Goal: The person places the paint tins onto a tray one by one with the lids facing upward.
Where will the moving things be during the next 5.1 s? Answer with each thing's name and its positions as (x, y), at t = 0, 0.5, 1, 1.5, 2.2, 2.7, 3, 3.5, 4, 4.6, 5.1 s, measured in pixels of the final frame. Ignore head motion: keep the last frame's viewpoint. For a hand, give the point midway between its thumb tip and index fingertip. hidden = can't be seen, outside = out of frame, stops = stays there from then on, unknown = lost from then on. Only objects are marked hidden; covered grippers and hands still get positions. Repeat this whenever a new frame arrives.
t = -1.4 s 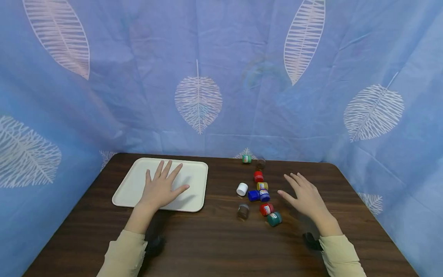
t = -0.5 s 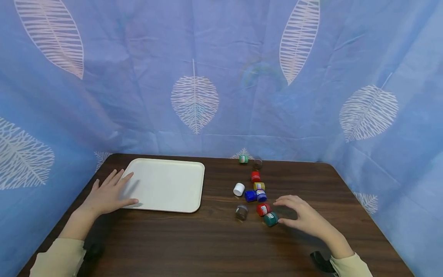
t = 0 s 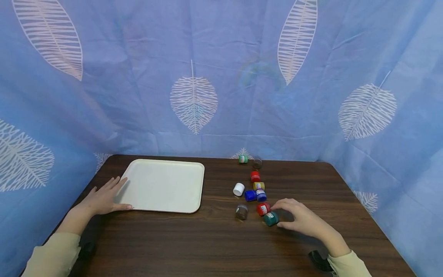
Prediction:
white rectangular tray: (159, 185) (164, 187) (177, 189) (188, 192) stops
dark green paint tin: (271, 219) (270, 219) (272, 220) (272, 218) (258, 200) (231, 186) (214, 178) (189, 173) (171, 177) (163, 174) (166, 173)
left hand: (134, 193) (139, 196) (151, 198) (163, 201) stops
right hand: (279, 217) (276, 218) (278, 222) (276, 219) (262, 200) (235, 186) (220, 180) (194, 174) (176, 178) (168, 172) (171, 171)

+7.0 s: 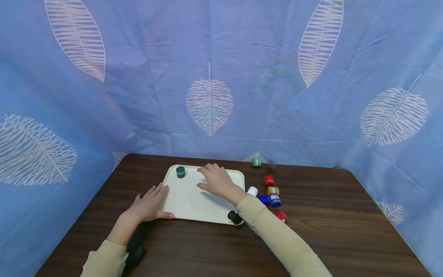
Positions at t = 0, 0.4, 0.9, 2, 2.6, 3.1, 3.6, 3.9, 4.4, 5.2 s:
red paint tin: (282, 217) (282, 217) (282, 217) (282, 217) (282, 217) (280, 219) (284, 215) (281, 212) (270, 205) (239, 195)
right hand: (202, 177) (218, 183) (236, 191) (282, 210) (287, 217) (287, 220) (287, 215) (283, 211) (273, 204) (242, 194)

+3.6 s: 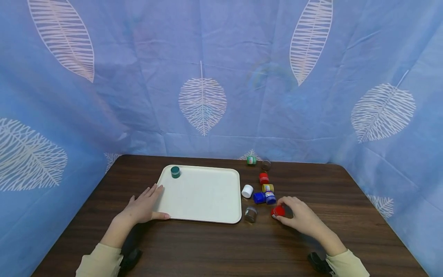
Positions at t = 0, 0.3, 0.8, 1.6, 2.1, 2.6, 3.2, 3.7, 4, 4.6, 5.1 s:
red paint tin: (278, 212) (275, 209) (265, 203) (233, 193) (216, 185) (199, 176) (192, 173) stops
right hand: (281, 212) (278, 208) (267, 202) (236, 193) (219, 185) (202, 176) (196, 172) (195, 172) (196, 171) (196, 170) (203, 174)

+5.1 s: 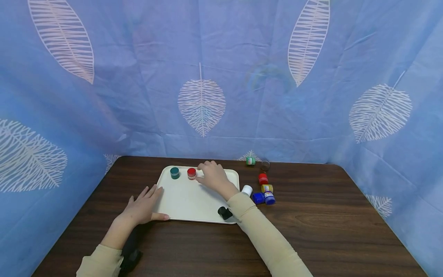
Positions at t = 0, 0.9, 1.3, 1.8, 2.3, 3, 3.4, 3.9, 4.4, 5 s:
brown paint tin: hidden hidden (250, 216) (250, 216) (250, 216) (251, 216) (253, 212) (245, 205) (230, 195) (218, 185)
right hand: (202, 174) (223, 186) (241, 194) (254, 205) (256, 211) (258, 216) (255, 214) (248, 205) (234, 195) (223, 185)

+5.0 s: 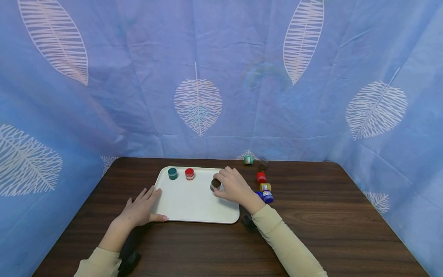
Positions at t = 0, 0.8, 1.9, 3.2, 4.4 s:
brown paint tin: (215, 185) (210, 178) stops
right hand: (220, 185) (215, 178) (215, 174) (240, 180) (250, 187)

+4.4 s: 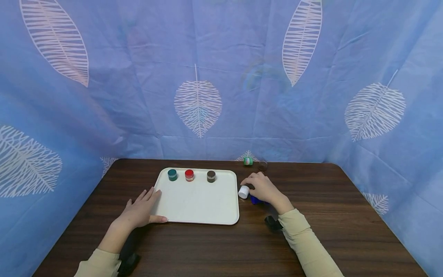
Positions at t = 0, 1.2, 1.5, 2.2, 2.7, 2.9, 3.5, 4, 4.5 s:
white paint tin: (244, 192) (243, 188) (240, 183) (231, 179) stops
right hand: (250, 188) (249, 189) (246, 184) (234, 178) (232, 177) (233, 176) (233, 177) (239, 179) (248, 189)

